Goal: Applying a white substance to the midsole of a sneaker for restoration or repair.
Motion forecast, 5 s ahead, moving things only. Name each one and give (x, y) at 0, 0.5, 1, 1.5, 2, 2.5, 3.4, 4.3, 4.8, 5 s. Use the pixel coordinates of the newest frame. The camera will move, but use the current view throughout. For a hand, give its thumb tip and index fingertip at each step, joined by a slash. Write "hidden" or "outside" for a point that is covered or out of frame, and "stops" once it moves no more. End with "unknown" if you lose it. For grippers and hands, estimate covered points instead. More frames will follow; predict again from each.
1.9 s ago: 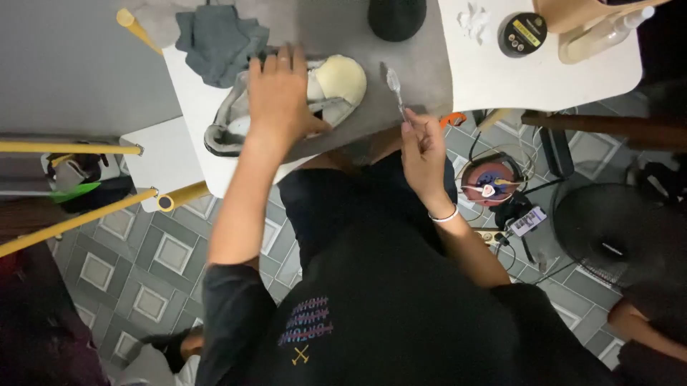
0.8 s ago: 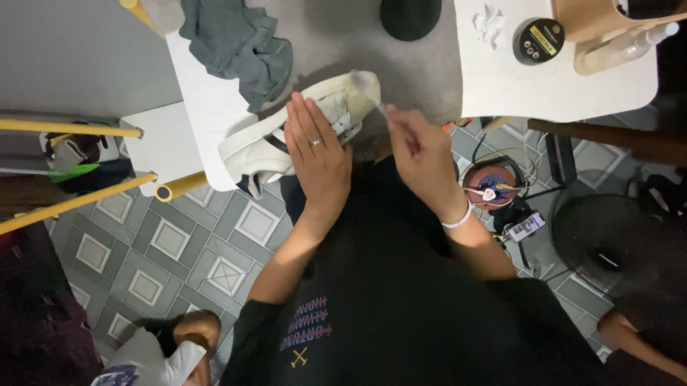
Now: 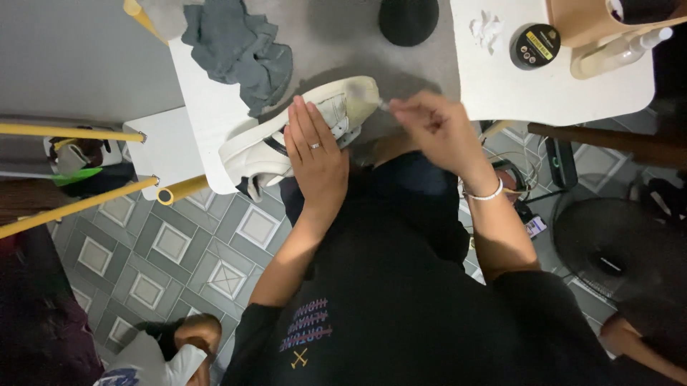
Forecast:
white sneaker with yellowed toe: (298, 133) (298, 134) (300, 129) (302, 128) (295, 121) (287, 91) (283, 103) (271, 99) (265, 98) (264, 96)
clear toothbrush: (389, 106) (386, 107) (395, 97) (390, 103) (386, 99) (407, 90) (349, 130) (333, 124) (341, 106) (331, 116)
left hand: (325, 136)/(310, 104) (321, 131)/(308, 104) (316, 128)/(307, 99) (314, 129)/(306, 95) (316, 107)/(299, 80) (332, 121)/(305, 42) (307, 148)/(271, 59) (307, 134)/(247, 62) (306, 131)/(232, 64) (304, 129)/(226, 63)
right hand: (394, 118)/(396, 113) (396, 116)/(395, 114) (405, 104)/(403, 106) (400, 118)/(396, 114) (396, 113)/(389, 110) (414, 106)/(410, 104) (370, 144)/(359, 129) (351, 139)/(344, 122) (352, 128)/(348, 117) (345, 133)/(341, 129)

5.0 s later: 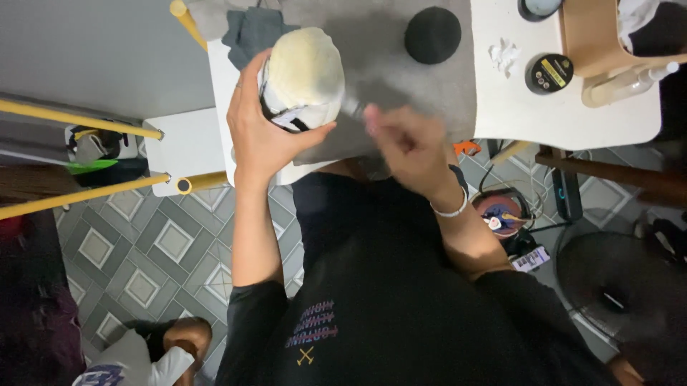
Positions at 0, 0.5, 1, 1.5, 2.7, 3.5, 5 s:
white sneaker with yellowed toe: (297, 88) (304, 91) (306, 95) (308, 96) (313, 94) (314, 94) (306, 99)
clear toothbrush: (359, 110) (374, 89) (365, 103) (378, 89) (387, 79) (374, 97) (380, 113)
left hand: (330, 123)/(268, 53) (334, 125)/(275, 57) (338, 127)/(284, 62) (340, 128)/(285, 62) (342, 129)/(290, 61) (344, 127)/(290, 60) (338, 120)/(273, 71)
right hand: (370, 128)/(366, 123) (384, 109)/(384, 91) (380, 122)/(377, 105) (395, 111)/(394, 102) (404, 92)/(400, 80) (388, 115)/(387, 104) (396, 127)/(402, 129)

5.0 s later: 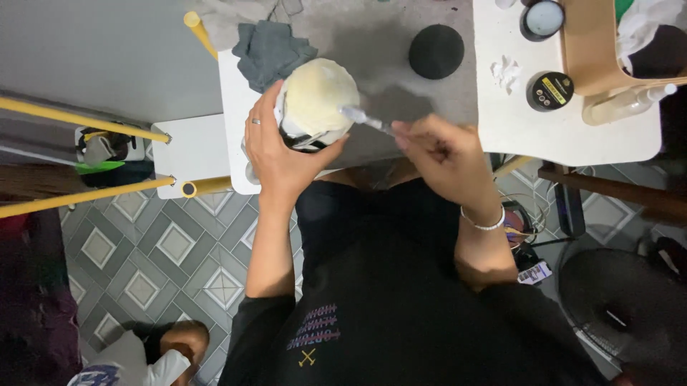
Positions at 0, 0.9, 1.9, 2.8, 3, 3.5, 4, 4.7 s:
white sneaker with yellowed toe: (311, 112) (303, 111) (295, 86) (258, 92) (256, 93) (266, 90) (285, 97) (317, 112)
clear toothbrush: (382, 127) hidden (348, 80) (318, 95) (306, 96) (309, 84) (305, 109) (352, 71)
left hand: (341, 132)/(280, 84) (335, 133)/(273, 78) (334, 114)/(263, 62) (297, 118)/(216, 68) (295, 119)/(218, 69) (311, 107)/(225, 78) (327, 102)/(246, 84) (346, 140)/(299, 80)
right hand: (398, 141)/(403, 143) outside (369, 96)/(357, 84) (333, 108)/(332, 109) (328, 108)/(333, 120) (326, 100)/(324, 100) (348, 110)/(324, 111) (370, 77)/(358, 72)

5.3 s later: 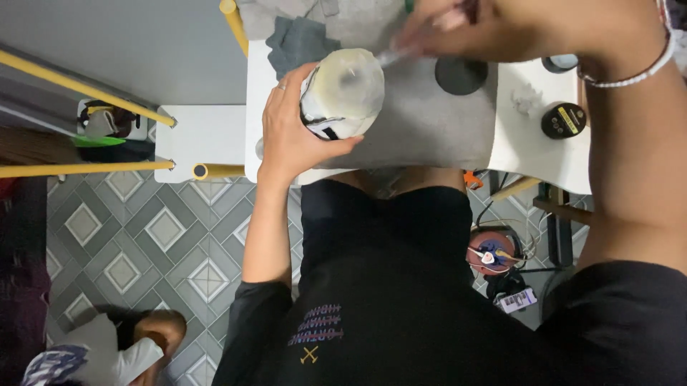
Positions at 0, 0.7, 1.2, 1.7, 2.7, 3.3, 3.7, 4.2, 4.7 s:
white sneaker with yellowed toe: (333, 101) (329, 110) (337, 136) (326, 136) (333, 106) (334, 99) (343, 105) (354, 122) (358, 131)
clear toothbrush: (389, 58) (390, 69) (403, 88) (397, 95) (410, 89) (402, 102) (411, 97) (412, 112) (449, 103)
left hand: (359, 139)/(320, 68) (356, 143)/(315, 78) (362, 163)/(325, 107) (356, 164)/(315, 106) (364, 128)/(315, 75) (369, 114)/(310, 70) (379, 102)/(327, 75) (392, 111)/(344, 94) (399, 127)/(368, 115)
right hand: (422, 57)/(402, 49) (414, 68)/(400, 60) (426, 76)/(412, 72) (417, 92)/(405, 84) (418, 99)/(416, 88) (408, 121)/(412, 103) (422, 117)/(420, 105) (420, 130)/(415, 123) (458, 121)/(448, 110)

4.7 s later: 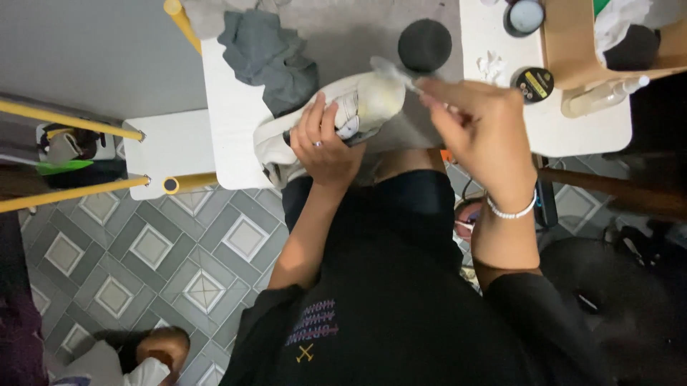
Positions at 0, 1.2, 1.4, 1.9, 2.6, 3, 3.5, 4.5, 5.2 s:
white sneaker with yellowed toe: (327, 123) (321, 114) (318, 111) (317, 105) (328, 106) (332, 112) stops
clear toothbrush: (413, 84) (417, 85) (412, 83) (379, 106) (404, 97) (408, 97) (393, 86) (389, 90) (393, 75)
left hand: (369, 114)/(335, 106) (358, 97)/(318, 86) (362, 95)/(312, 82) (365, 91)/(316, 71) (370, 114)/(334, 64) (369, 123)/(348, 66) (366, 118)/(351, 68) (362, 102)/(348, 67) (355, 92)/(350, 71)
right hand: (425, 101)/(414, 91) (425, 95)/(420, 86) (417, 98)/(415, 90) (390, 118)/(382, 108) (414, 111)/(412, 95) (415, 113)/(411, 98) (400, 108)/(396, 87) (395, 114)/(392, 95) (396, 95)/(393, 80)

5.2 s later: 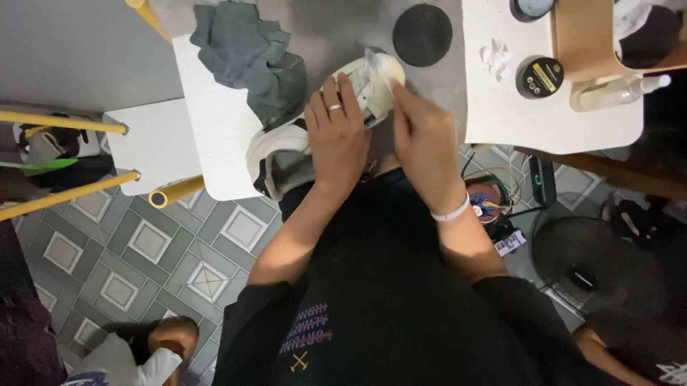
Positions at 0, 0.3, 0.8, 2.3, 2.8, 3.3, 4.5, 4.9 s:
clear toothbrush: (389, 81) (387, 75) (389, 105) (413, 105) (416, 101) (402, 80) (424, 100) (410, 110)
left hand: (347, 98)/(341, 76) (345, 114)/(342, 77) (348, 98)/(343, 79) (353, 109)/(352, 89) (356, 110)/(354, 87) (359, 112)/(358, 91) (348, 106)/(353, 83) (360, 128)/(345, 68)
right hand: (393, 104)/(389, 87) (393, 95)/(386, 88) (396, 126)/(391, 109) (420, 117)/(411, 101) (426, 110)/(412, 97) (413, 95)/(395, 89) (433, 113)/(427, 94) (417, 125)/(412, 105)

